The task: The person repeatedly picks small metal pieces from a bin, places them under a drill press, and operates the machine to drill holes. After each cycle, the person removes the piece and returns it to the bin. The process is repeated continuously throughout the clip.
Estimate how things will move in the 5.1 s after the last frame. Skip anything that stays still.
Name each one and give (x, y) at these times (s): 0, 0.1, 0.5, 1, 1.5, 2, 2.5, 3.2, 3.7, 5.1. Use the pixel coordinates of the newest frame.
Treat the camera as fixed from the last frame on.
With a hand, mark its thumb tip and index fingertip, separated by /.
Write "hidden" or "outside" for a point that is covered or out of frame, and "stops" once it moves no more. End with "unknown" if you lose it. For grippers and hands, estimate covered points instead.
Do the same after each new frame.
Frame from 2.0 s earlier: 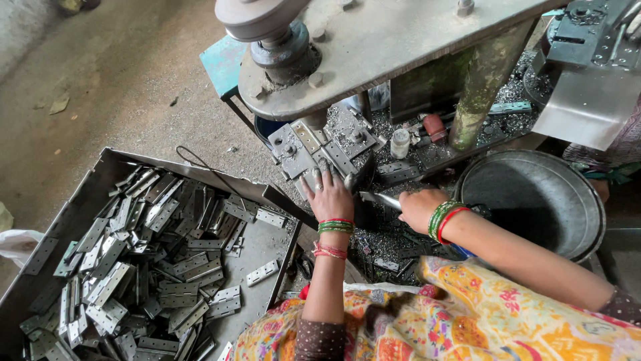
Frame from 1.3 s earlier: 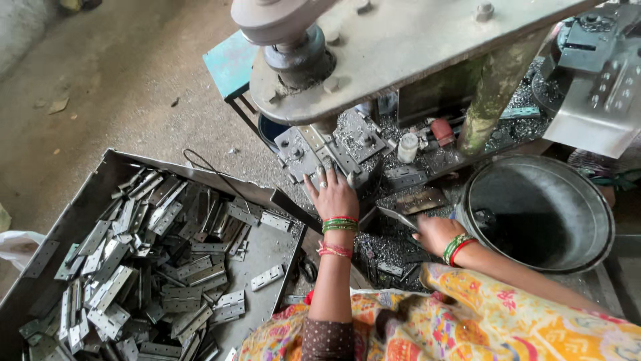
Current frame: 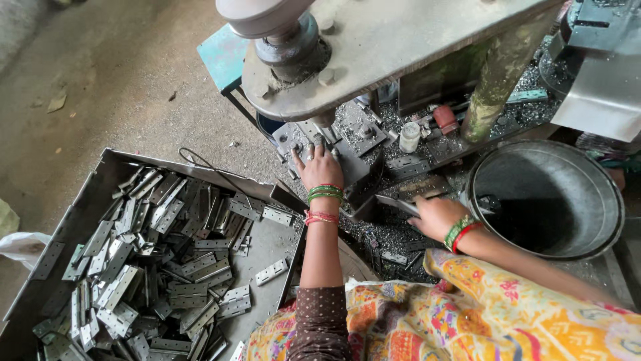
metal lever handle of the drill press: (401, 206) (408, 216) (399, 202) (401, 200) (402, 202) (408, 219) (409, 218) (407, 212) (402, 217) (393, 219)
steel hinge with holes: (319, 135) (317, 136) (338, 160) (328, 164) (344, 163) (332, 155) (331, 148) (322, 137) (311, 135) (311, 135)
left hand: (330, 157)/(329, 154) (329, 156)/(327, 153) (348, 184)/(349, 172) (340, 172)/(335, 167) (358, 182)/(337, 171) (353, 180)/(339, 171) (345, 167)/(338, 162) (339, 162)/(336, 160) (329, 181)/(327, 167) (267, 278)/(267, 264)
right hand: (414, 223)/(426, 212) (418, 228)/(429, 220) (405, 209)/(418, 196) (403, 206)/(413, 188) (406, 210)/(416, 193) (423, 236)/(432, 226) (421, 231)/(433, 224) (421, 226)/(436, 220) (424, 232)/(440, 227) (416, 225)/(435, 216)

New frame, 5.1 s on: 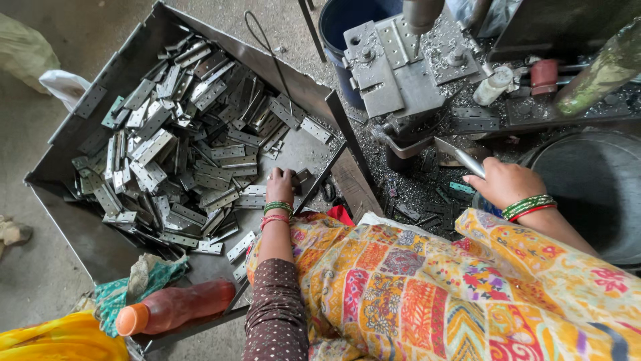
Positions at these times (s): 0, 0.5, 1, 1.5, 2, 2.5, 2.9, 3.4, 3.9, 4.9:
metal lever handle of the drill press: (463, 158) (484, 155) (524, 97) (524, 97) (524, 97) (524, 97) (524, 97) (479, 107) (465, 159) (462, 150)
steel hinge with holes: (400, 42) (400, 42) (400, 42) (400, 42) (400, 42) (400, 42) (400, 42) (400, 42) (409, 26) hidden
steel hinge with holes: (297, 178) (309, 179) (419, 189) (411, 203) (411, 197) (421, 200) (441, 183) (430, 73) (426, 68) (418, 47)
left hand: (288, 187)/(291, 174) (295, 184)/(302, 172) (387, 201)/(390, 180) (397, 212)/(394, 192) (388, 205)/(389, 183) (390, 206)/(392, 181) (407, 200)/(420, 187) (432, 106)/(427, 79) (423, 99)/(412, 92) (412, 85)/(408, 83)
right hand: (467, 178)/(491, 175) (471, 175)/(493, 169) (426, 204)/(430, 188) (420, 184)/(416, 185) (420, 179)/(416, 180) (428, 179)/(420, 175) (464, 181)/(449, 186) (453, 119)/(474, 100) (469, 181)/(483, 179) (469, 177)/(487, 169)

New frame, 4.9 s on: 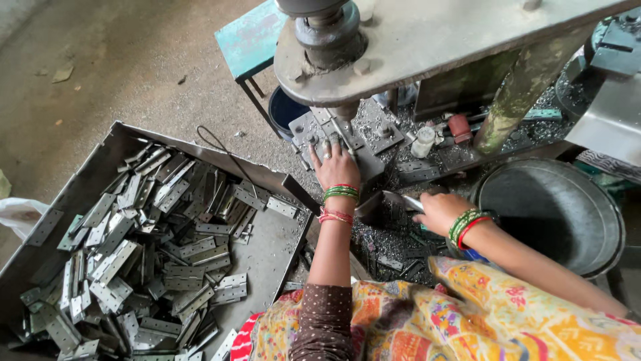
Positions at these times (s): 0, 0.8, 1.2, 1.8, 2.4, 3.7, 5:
metal lever handle of the drill press: (406, 202) (416, 221) (401, 197) (410, 202) (408, 202) (411, 216) (419, 204)
steel hinge with holes: (340, 133) (334, 131) (359, 157) (350, 167) (349, 159) (339, 140) (330, 125)
left hand: (348, 158)/(346, 156) (347, 156)/(344, 153) (366, 184)/(365, 171) (345, 174)/(336, 164) (359, 182)/(338, 166) (357, 167)/(352, 164) (273, 217)/(266, 209)
right hand: (421, 222)/(433, 212) (425, 237)/(436, 230) (410, 198)/(425, 179) (417, 189)/(433, 163) (416, 193)/(427, 171) (424, 238)/(438, 231) (433, 223)/(453, 217)

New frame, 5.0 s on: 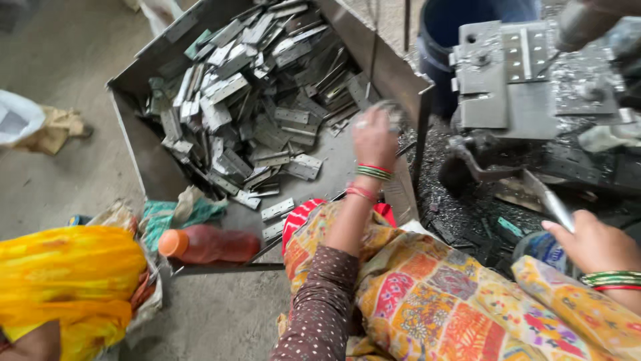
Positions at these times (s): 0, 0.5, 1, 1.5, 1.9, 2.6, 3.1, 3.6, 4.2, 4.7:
metal lever handle of the drill press: (551, 203) (559, 200) (552, 202) (551, 202) (542, 198) (538, 203) (540, 198) (537, 198) (539, 203) (540, 197)
steel hinge with a rusty leaf: (306, 162) (338, 166) (356, 160) (365, 160) (506, 121) (538, 95) (539, 96) (531, 89) (531, 75) (528, 61)
left hand: (389, 129)/(386, 117) (347, 171)/(339, 170) (350, 161)/(331, 152) (356, 161)/(358, 146) (490, 147)/(503, 137) (533, 128)/(519, 118) (528, 130)/(518, 122) (527, 121)/(520, 117) (522, 108)/(514, 104) (517, 106)/(512, 104)
right hand: (548, 229)/(577, 237) (553, 223)/(586, 233) (551, 225)/(582, 234) (549, 223)/(577, 230) (544, 222)/(567, 224) (541, 230)/(565, 232) (543, 227)/(559, 230) (539, 229)/(561, 232) (538, 231)/(558, 235) (543, 227)/(567, 230)

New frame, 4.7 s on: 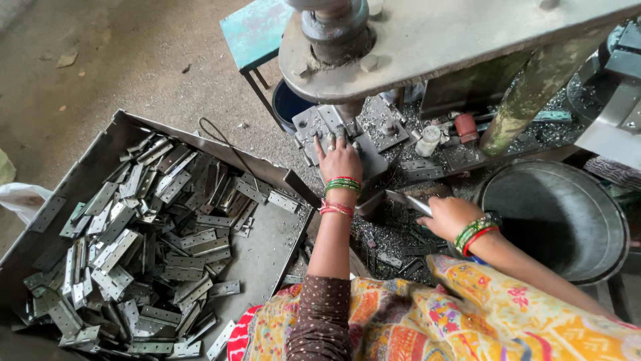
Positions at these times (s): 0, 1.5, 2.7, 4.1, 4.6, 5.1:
metal lever handle of the drill press: (411, 203) (406, 199) (410, 204) (416, 211) (431, 199) (436, 202)
steel hinge with a rusty leaf: (338, 122) (339, 149) (350, 137) (338, 120) stops
left hand: (351, 152)/(349, 150) (364, 156)/(345, 146) (368, 162)/(358, 159) (348, 162)/(346, 157) (203, 255)/(169, 262) (220, 264)/(192, 266)
right hand: (425, 224)/(440, 217) (419, 197)/(433, 179) (426, 228)/(439, 216) (428, 235)/(442, 229) (433, 215)/(455, 212) (443, 220)/(462, 214)

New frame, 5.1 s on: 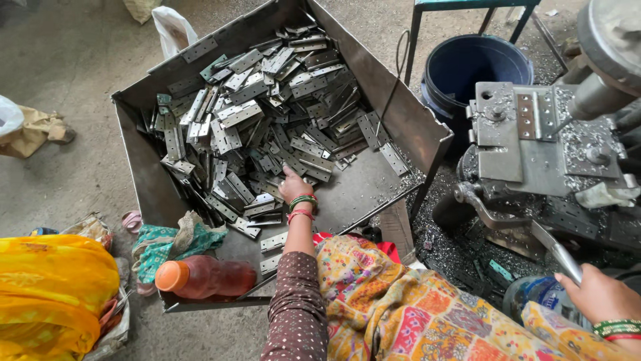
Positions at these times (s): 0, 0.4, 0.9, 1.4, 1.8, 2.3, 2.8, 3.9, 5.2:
metal lever handle of the drill press: (559, 253) (551, 252) (554, 249) (554, 249) (555, 247) (543, 243) (542, 243) (544, 243) (542, 239)
steel hinge with holes: hidden hidden (298, 169) (301, 164) (314, 170) (445, 135) (511, 160) (540, 157) (539, 123)
left hand: (305, 180)/(283, 168) (298, 172)/(276, 175) (294, 176)/(287, 174) (300, 173)/(289, 161) (307, 178)/(303, 175) (442, 156)/(444, 152) (501, 183)/(513, 170) (539, 184)/(525, 166) (533, 157)/(526, 152)
right hand: (556, 275)/(581, 282) (552, 275)/(579, 282) (559, 274)/(581, 280) (555, 272)/(581, 280) (559, 271)/(580, 277) (549, 270)/(566, 266) (547, 269)/(566, 265) (550, 270)/(569, 269) (545, 270)/(565, 274)

